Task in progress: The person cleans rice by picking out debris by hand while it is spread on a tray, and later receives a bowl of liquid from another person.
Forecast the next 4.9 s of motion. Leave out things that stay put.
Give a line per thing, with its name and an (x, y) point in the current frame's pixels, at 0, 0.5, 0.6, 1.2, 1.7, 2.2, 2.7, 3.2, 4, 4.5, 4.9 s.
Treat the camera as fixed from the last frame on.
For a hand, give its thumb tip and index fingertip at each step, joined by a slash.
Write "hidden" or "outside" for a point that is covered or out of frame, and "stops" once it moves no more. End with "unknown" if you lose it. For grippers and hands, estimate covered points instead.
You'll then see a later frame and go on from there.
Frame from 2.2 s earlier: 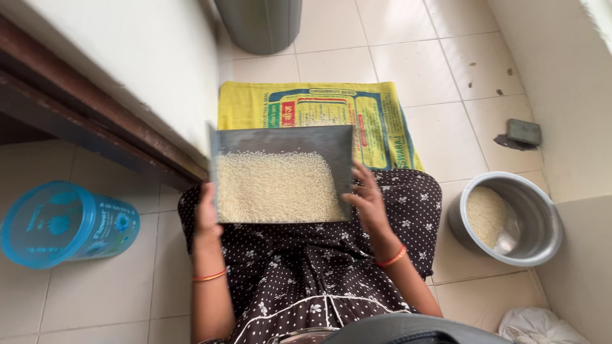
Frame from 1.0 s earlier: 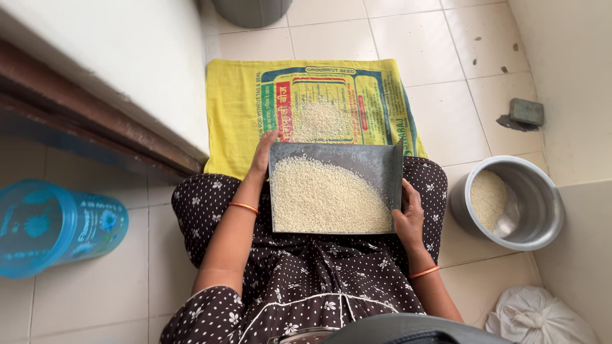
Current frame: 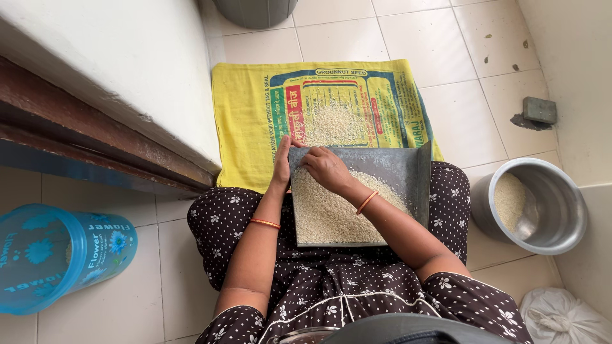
right hand: (305, 168)/(304, 165) (314, 165)/(318, 163) (321, 170)/(324, 169) (352, 171)/(352, 170) (335, 165)/(330, 148) (311, 220)/(308, 218) (321, 164)/(309, 156) (314, 176)/(308, 167) (336, 156)/(325, 151) (335, 163)/(327, 159) (328, 216)/(329, 211)

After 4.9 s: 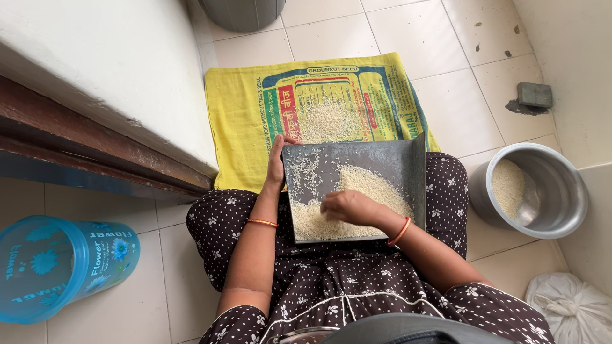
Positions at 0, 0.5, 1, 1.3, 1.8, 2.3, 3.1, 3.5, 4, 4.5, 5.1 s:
right hand: (323, 213)/(323, 209) (340, 151)/(330, 151) (343, 151)/(340, 151) (344, 158)/(335, 156) (342, 163)/(326, 162) (337, 160)/(328, 157) (334, 160)/(335, 158) (323, 164)/(323, 165) (318, 166)/(323, 165) (322, 157)/(326, 160) (432, 119)/(434, 103)

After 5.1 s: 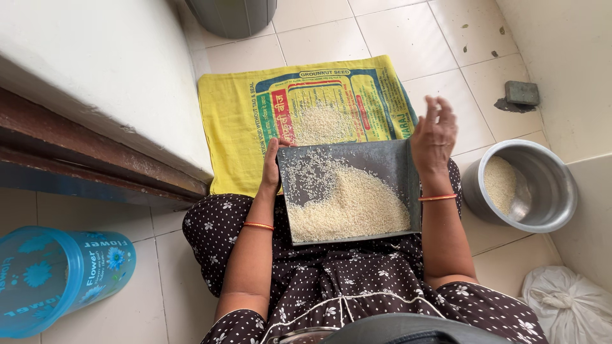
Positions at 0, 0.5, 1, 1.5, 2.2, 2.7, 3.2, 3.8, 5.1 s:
right hand: (423, 118)/(424, 102) (328, 178)/(320, 170) (339, 171)/(331, 173) (325, 159)/(327, 158) (341, 150)/(343, 156) (333, 176)/(336, 175) (334, 168)/(338, 168) (333, 169)/(338, 172) (356, 151)/(349, 151)

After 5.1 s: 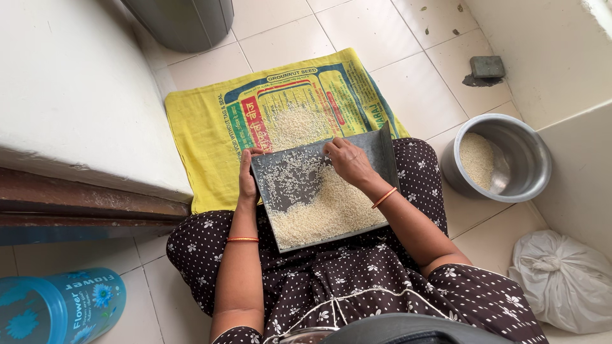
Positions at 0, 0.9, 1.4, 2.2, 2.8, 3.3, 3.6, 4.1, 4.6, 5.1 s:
left hand: (244, 151)/(259, 150) (245, 151)/(259, 151) (244, 151)/(258, 151) (246, 150)/(260, 149) (262, 168)/(260, 149) (264, 164)/(258, 143) (261, 172)/(261, 142) stops
right hand: (333, 152)/(327, 152) (329, 157)/(332, 156) (392, 102)/(383, 110) (316, 197)/(314, 192) (323, 150)/(312, 153) (334, 153)/(328, 154) (326, 166)/(321, 165) (330, 162)/(313, 164) (333, 157)/(313, 156) (338, 152)/(327, 150)

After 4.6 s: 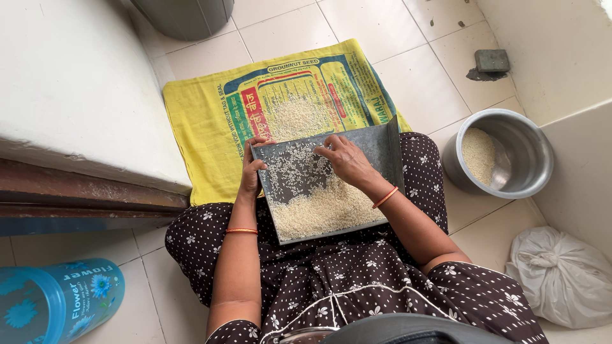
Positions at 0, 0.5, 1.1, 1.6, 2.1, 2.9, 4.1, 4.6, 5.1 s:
right hand: (334, 152)/(314, 150) (340, 147)/(328, 144) (337, 161)/(330, 157) (326, 166)/(318, 166) (331, 146)/(318, 144) (322, 160)/(303, 155) (340, 151)/(322, 150) (344, 138)/(345, 139) (320, 152)/(318, 154)

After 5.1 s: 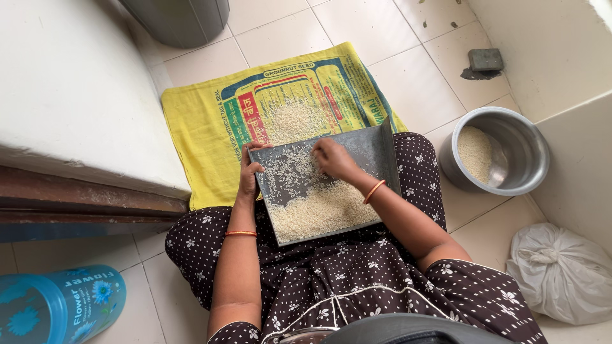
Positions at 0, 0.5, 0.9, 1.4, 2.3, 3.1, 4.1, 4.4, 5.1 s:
left hand: (260, 168)/(259, 144) (262, 166)/(258, 147) (256, 153)/(255, 149) (253, 151)/(256, 150) (257, 156)/(257, 151) (267, 157)/(253, 137) (264, 168)/(258, 140) stops
right hand: (317, 154)/(315, 156) (327, 160)/(329, 163) (300, 178)/(294, 176) (307, 191)/(296, 200) (298, 194)/(286, 146) (261, 169)/(257, 146) (312, 135)/(309, 127) (338, 156)/(335, 153) (308, 151)/(295, 149)

